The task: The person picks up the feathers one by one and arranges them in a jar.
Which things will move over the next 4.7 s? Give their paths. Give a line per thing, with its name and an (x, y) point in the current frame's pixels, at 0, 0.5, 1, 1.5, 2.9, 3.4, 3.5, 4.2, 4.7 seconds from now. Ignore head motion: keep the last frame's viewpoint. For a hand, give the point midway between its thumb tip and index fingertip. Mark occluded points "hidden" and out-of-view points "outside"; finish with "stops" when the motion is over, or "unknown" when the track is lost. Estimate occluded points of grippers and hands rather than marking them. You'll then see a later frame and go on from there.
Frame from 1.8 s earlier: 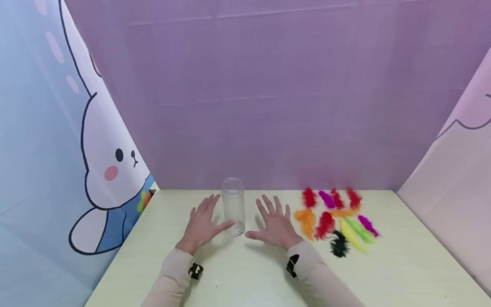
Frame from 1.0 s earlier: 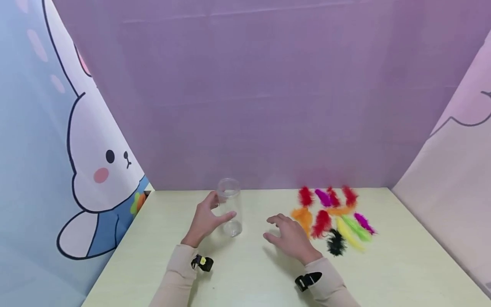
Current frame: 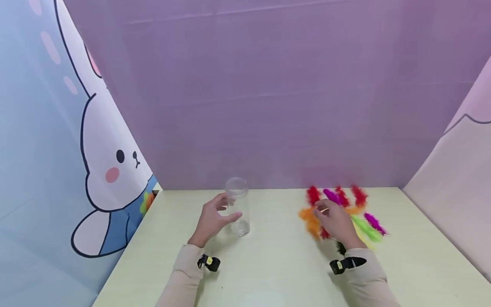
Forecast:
orange feather: (312, 225) (312, 225) (312, 225) (314, 223) (303, 211) (303, 209) (304, 208) (298, 187) (291, 176)
right hand: (312, 209) (322, 209) (321, 209) (319, 210) (320, 211) (319, 205) (318, 204) (314, 185) (308, 174)

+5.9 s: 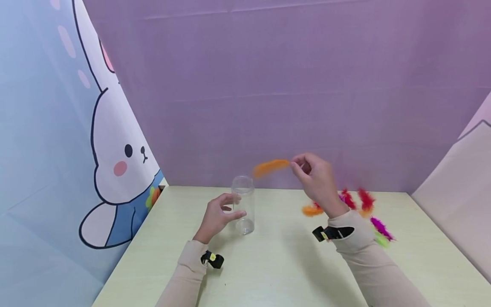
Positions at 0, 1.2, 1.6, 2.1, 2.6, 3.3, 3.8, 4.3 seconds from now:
orange feather: (271, 166) (251, 180) (247, 183) (242, 186) (245, 220) stops
right hand: (290, 164) (266, 175) (261, 178) (256, 180) (254, 182) (278, 190) (311, 199) (334, 208)

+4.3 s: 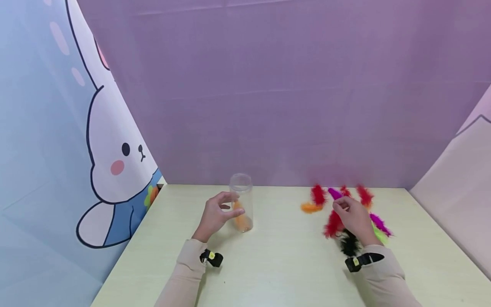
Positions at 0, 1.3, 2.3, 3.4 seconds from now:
red feather: (334, 224) (333, 225) (333, 223) (323, 213)
right hand: (332, 205) (337, 219) (338, 217) (328, 199)

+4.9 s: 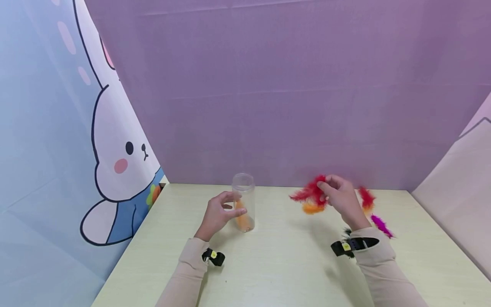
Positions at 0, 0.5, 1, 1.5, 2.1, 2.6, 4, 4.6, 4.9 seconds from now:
red feather: (309, 190) (303, 182) (294, 175) (286, 171) (271, 167) (262, 168) (252, 178) (246, 189) (246, 216)
right hand: (317, 184) (310, 178) (301, 171) (294, 167) (279, 164) (269, 163) (251, 175) (251, 178) (256, 179)

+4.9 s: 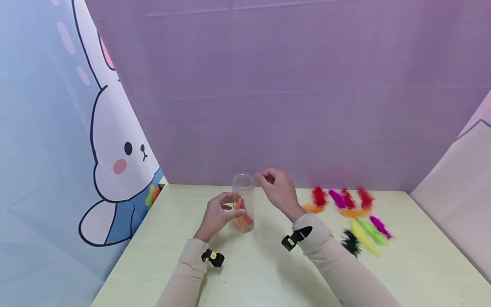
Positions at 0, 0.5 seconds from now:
right hand: (256, 179) (276, 196)

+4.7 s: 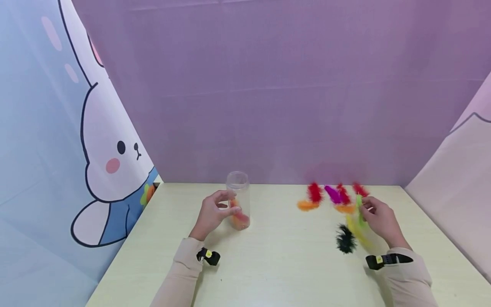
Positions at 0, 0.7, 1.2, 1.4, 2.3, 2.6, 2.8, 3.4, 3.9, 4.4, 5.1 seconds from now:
lime green feather: (360, 210) (352, 209) (349, 209) (349, 208) (330, 205) (324, 205) (321, 205) (301, 192) (288, 177) (272, 166) (253, 168)
right hand: (358, 205) (350, 201) (348, 200) (347, 199) (334, 200) (327, 202) (324, 201) (306, 187) (294, 172) (278, 160) (259, 161)

